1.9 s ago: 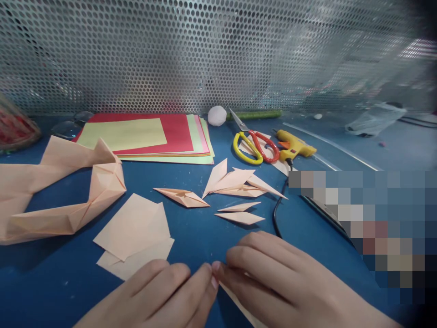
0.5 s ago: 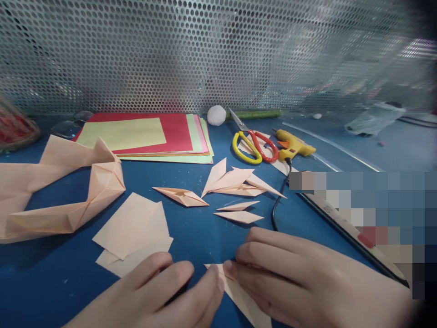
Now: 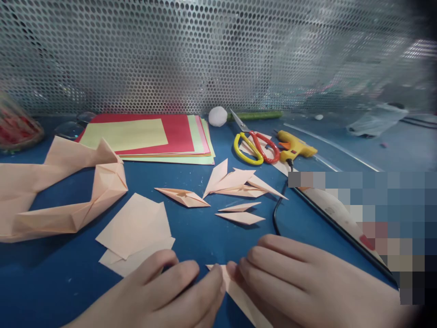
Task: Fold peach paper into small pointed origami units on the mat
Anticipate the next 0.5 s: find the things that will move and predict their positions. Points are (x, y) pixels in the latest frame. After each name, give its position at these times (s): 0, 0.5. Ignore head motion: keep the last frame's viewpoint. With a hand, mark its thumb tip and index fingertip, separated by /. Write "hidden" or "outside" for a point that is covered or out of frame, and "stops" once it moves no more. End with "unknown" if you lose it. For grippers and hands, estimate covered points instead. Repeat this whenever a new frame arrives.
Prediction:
right hand: (253, 270)/(237, 292) (264, 266)/(287, 302)

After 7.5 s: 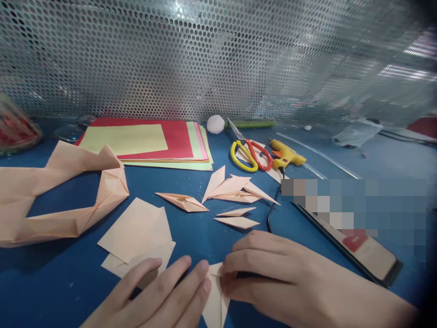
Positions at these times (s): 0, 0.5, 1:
right hand: (236, 290)/(222, 299) (222, 310)/(227, 325) (221, 308)/(225, 324)

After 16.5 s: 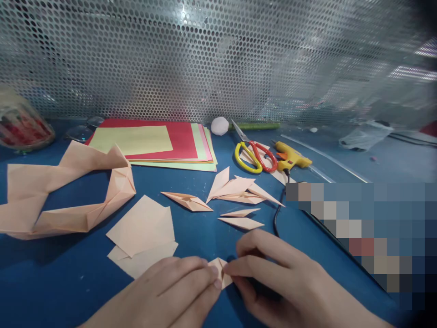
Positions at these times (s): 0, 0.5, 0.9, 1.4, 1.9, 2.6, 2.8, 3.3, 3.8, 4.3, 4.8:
small folded peach origami paper: (221, 272) (216, 273) (214, 269) stops
left hand: (198, 311)/(221, 287) (209, 285)/(204, 298) (199, 269)/(196, 282) (193, 262)/(198, 279) (188, 312)/(194, 289) (190, 268)/(203, 269) (179, 264)/(196, 269) (179, 260)/(193, 277) (192, 284)/(200, 288) (187, 287)/(201, 286) (193, 287)/(193, 292)
right hand: (245, 270)/(225, 286) (228, 279)/(226, 296) (229, 271)/(220, 290) (225, 272)/(226, 293) (222, 266)/(222, 291) (221, 271)/(229, 296) (221, 272)/(228, 292) (220, 268)/(227, 288) (222, 268)/(224, 285) (223, 268)/(226, 285) (224, 269)/(229, 284)

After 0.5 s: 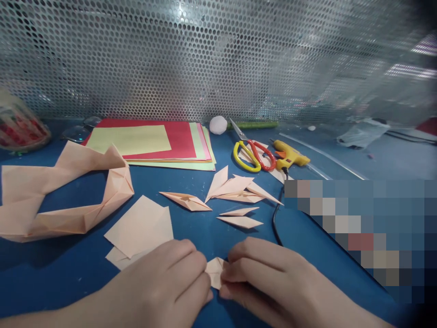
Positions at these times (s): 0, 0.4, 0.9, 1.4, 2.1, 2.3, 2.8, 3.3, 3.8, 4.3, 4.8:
left hand: (208, 286)/(204, 298) (198, 269)/(196, 282) (193, 262)/(197, 279) (188, 313)/(194, 289) (190, 268)/(202, 269) (179, 264)/(196, 269) (178, 261)/(192, 278) (191, 284)/(200, 288) (187, 288)/(201, 286) (192, 287)/(193, 293) (182, 274)/(182, 294)
right hand: (228, 279)/(226, 296) (228, 271)/(220, 290) (224, 272)/(226, 293) (222, 266)/(222, 291) (221, 271)/(229, 296) (221, 272)/(228, 292) (220, 268)/(227, 287) (222, 267)/(224, 285) (222, 267)/(225, 284) (224, 269)/(228, 283) (230, 269)/(212, 270)

